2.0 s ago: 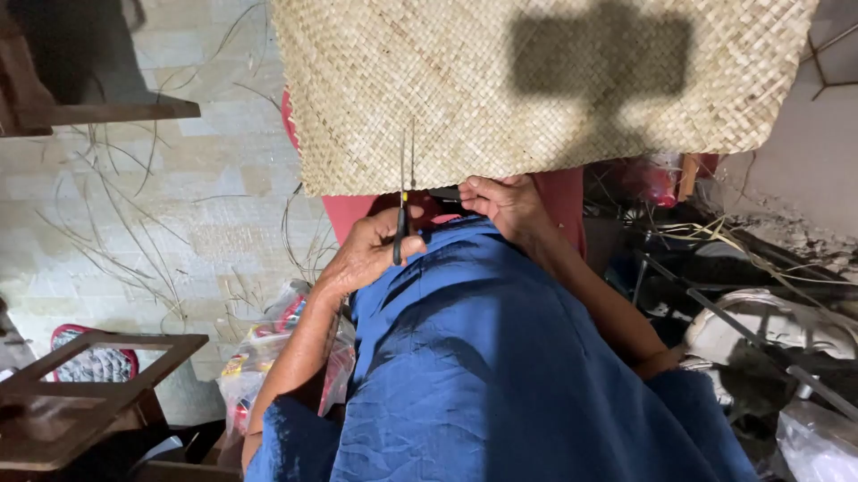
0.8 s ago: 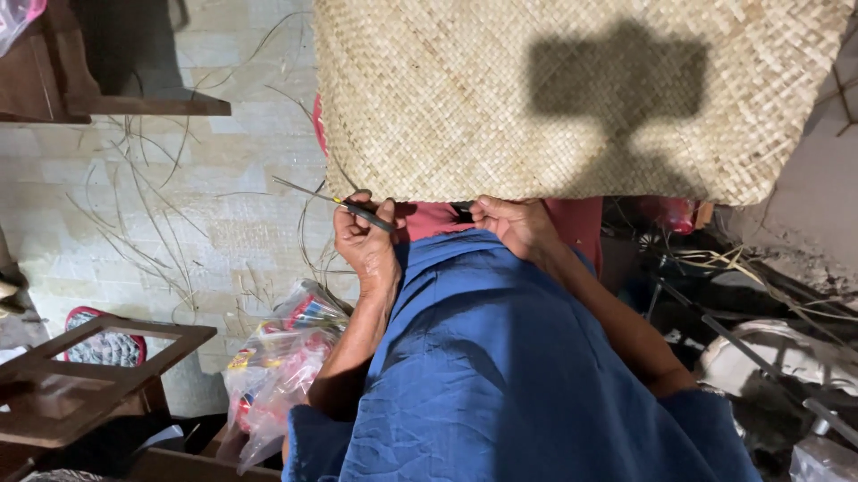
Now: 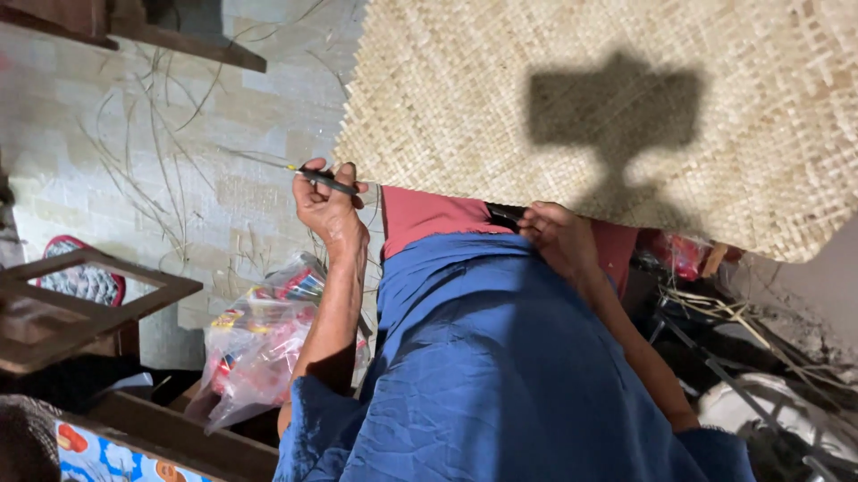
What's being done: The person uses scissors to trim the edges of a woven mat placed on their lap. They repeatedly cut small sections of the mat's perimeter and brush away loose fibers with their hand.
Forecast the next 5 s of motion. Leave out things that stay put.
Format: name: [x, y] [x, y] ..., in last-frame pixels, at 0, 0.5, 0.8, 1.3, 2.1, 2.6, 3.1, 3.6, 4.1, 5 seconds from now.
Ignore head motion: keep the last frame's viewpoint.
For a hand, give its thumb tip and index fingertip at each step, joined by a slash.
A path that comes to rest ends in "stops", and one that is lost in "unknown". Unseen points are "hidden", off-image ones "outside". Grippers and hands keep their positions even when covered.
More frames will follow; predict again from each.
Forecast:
woven straw mat: [603, 96] [602, 74] [597, 75] [585, 74] [598, 73] [588, 66] [593, 41] [593, 58] [641, 30] [641, 30]
black-handled scissors: [295, 169] [284, 162] [287, 161] [262, 160] [537, 137] [660, 37] [673, 31] [679, 28] [635, 75] [650, 39]
left hand: [347, 168]/[322, 165] [347, 172]/[317, 155] [350, 170]/[318, 153] [328, 168]/[295, 153] [589, 167]/[573, 92] [685, 85]/outside [694, 91]/outside [696, 82]/[697, 10] [648, 120]/[637, 40] [664, 85]/[663, 2]
right hand: [536, 205]/[528, 211] [540, 200]/[533, 202] [523, 231]/[508, 223] [703, 152]/[786, 137] [696, 226]/[696, 238] [674, 238]/[679, 228] [737, 187]/[719, 185] [716, 211]/[722, 227] [725, 201]/[736, 179] [705, 76]/[721, 60]

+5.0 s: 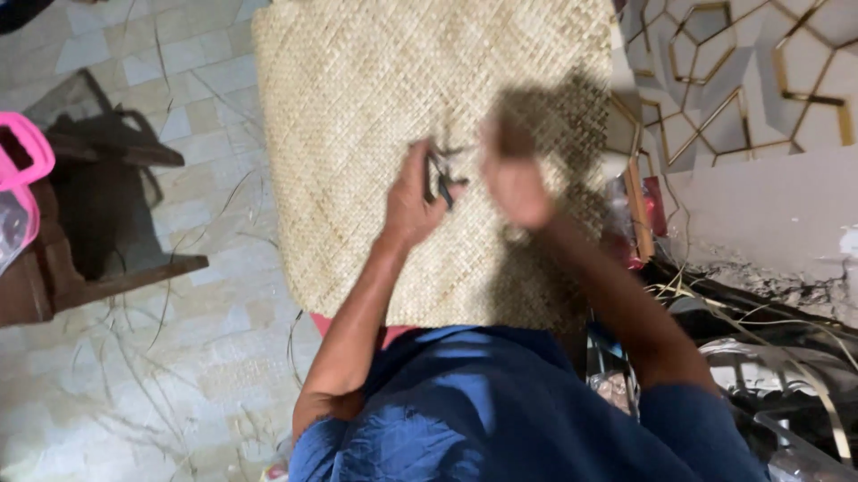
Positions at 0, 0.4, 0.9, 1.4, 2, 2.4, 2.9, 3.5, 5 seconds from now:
black-handled scissors: [436, 163] [439, 140] [439, 134] [427, 134] [421, 131] [400, 142] [403, 150] [393, 143] [426, 144]
left hand: [465, 186]/[429, 139] [462, 164]/[429, 115] [456, 154]/[423, 107] [449, 154]/[416, 108] [449, 158]/[413, 109] [426, 160]/[384, 120] [426, 164]/[384, 125] [424, 159]/[381, 119] [423, 163]/[394, 123]
right hand: [493, 164]/[495, 151] [460, 133]/[469, 86] [492, 57]/[474, 32] [446, 42]/outside [413, 58]/[421, 3] [383, 140]/[377, 77] [370, 69]/[375, 25] [393, 121]/[391, 72] [448, 46]/outside

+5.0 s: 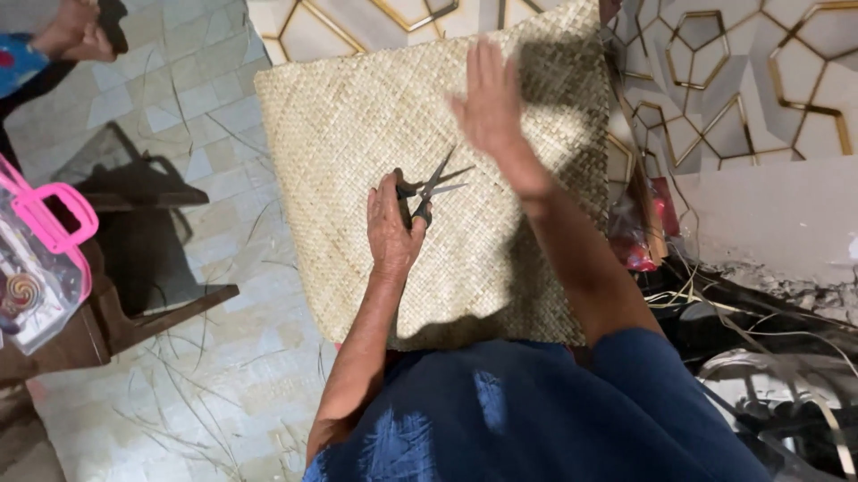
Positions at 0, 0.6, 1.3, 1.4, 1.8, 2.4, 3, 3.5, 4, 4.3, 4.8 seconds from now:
black-handled scissors: [426, 191] [425, 191] [426, 191] [426, 190] [426, 189] [425, 192] [428, 191] [428, 190] [430, 193] [433, 193] [408, 189]
right hand: [441, 94]/[468, 43] [464, 109]/[487, 56] [483, 94]/[530, 67] [476, 126]/[506, 76] [486, 81]/[534, 33] [464, 126]/[487, 73] [506, 131]/[535, 89] [538, 110]/[578, 66] [471, 252]/[477, 210] [471, 159]/[478, 120] [472, 181]/[473, 139]

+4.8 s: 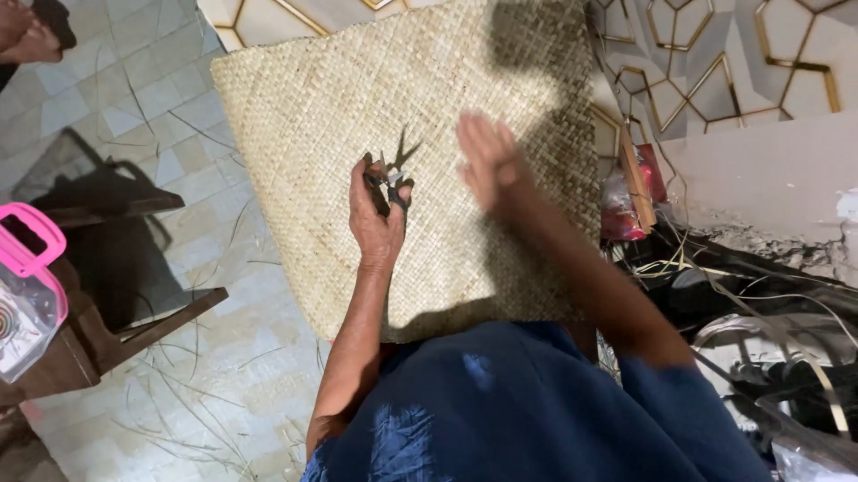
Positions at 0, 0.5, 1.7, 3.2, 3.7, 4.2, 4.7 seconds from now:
black-handled scissors: [390, 179] [377, 187] [417, 177] [394, 244] [376, 244] [390, 247] [391, 252]
left hand: [410, 187]/[363, 161] [409, 191]/[360, 166] [389, 196]/[391, 176] [424, 242]/[385, 214] [412, 236]/[370, 215] [416, 242]/[380, 219] [413, 247]/[377, 225]
right hand: [456, 165]/[453, 122] [467, 188]/[477, 138] [459, 131]/[466, 131] [415, 87]/[404, 49] [434, 253]/[417, 225] [393, 111]/[386, 67] [404, 196]/[409, 147]

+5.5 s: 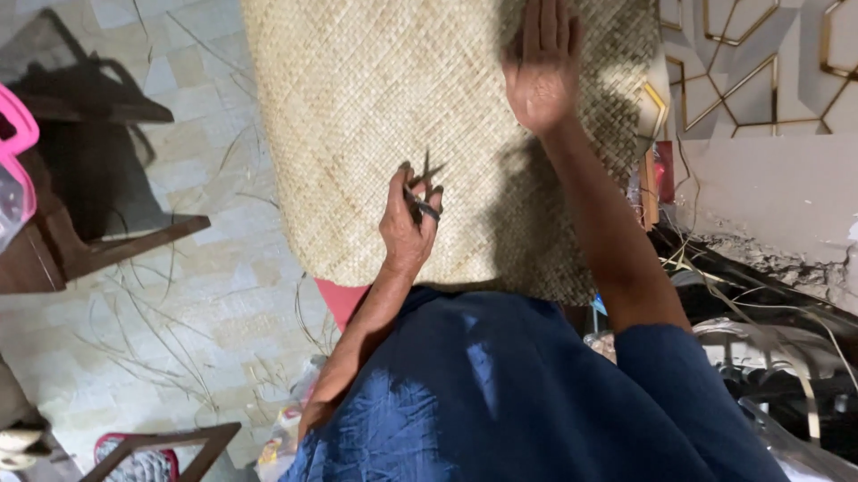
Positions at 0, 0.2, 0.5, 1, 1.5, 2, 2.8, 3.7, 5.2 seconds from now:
woven straw mat: [449, 123] [449, 123] [449, 123] [462, 160] [520, 132] [520, 122] stops
black-handled scissors: [412, 195] [416, 193] [378, 176] [226, 255] [449, 235] [442, 239] [417, 220] [384, 164] [467, 206]
left hand: [441, 193]/[405, 169] [438, 189]/[401, 165] [391, 186]/[374, 164] [255, 244]/[234, 246] [440, 246]/[432, 209] [449, 244]/[438, 212] [441, 227]/[421, 199] [360, 188]/[362, 176] [474, 219]/[458, 172]
right hand: [497, 57]/[526, 3] [475, 133]/[493, 83] [513, 212]/[523, 188] [610, 195]/[620, 189] [657, 185]/[674, 162] [471, 103]/[487, 54] [436, 119]/[440, 116] [440, 120]/[437, 115] [542, 158]/[542, 165]

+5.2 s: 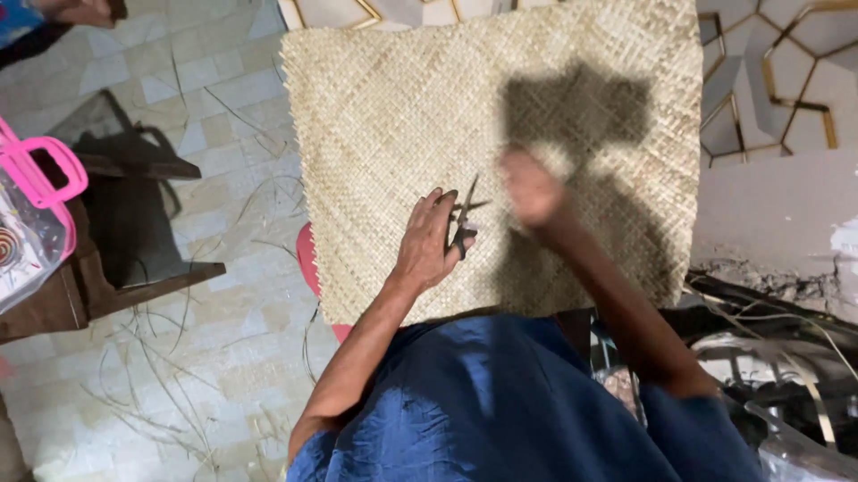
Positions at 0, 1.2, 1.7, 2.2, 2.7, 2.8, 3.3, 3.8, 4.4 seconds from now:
woven straw mat: [496, 161] [496, 161] [496, 161] [496, 161] [496, 161] [496, 161] [496, 161] [513, 154] [517, 163]
black-handled scissors: [460, 225] [462, 229] [455, 229] [454, 227] [456, 225] [458, 227] [457, 225] [469, 224] [438, 218]
left hand: [467, 237]/[450, 195] [469, 238]/[455, 202] [470, 235]/[446, 197] [464, 236]/[445, 202] [451, 242]/[445, 200] [457, 238]/[444, 201] [460, 235]/[443, 201] [460, 249]/[452, 203] [455, 238]/[425, 198]
right hand: [523, 179]/[525, 186] [457, 95]/[471, 58] [442, 150]/[445, 111] [409, 102]/[412, 61] [412, 123]/[418, 80] [405, 102]/[416, 60] [438, 115]/[459, 69] [440, 131]/[444, 98] [431, 175]/[425, 143]

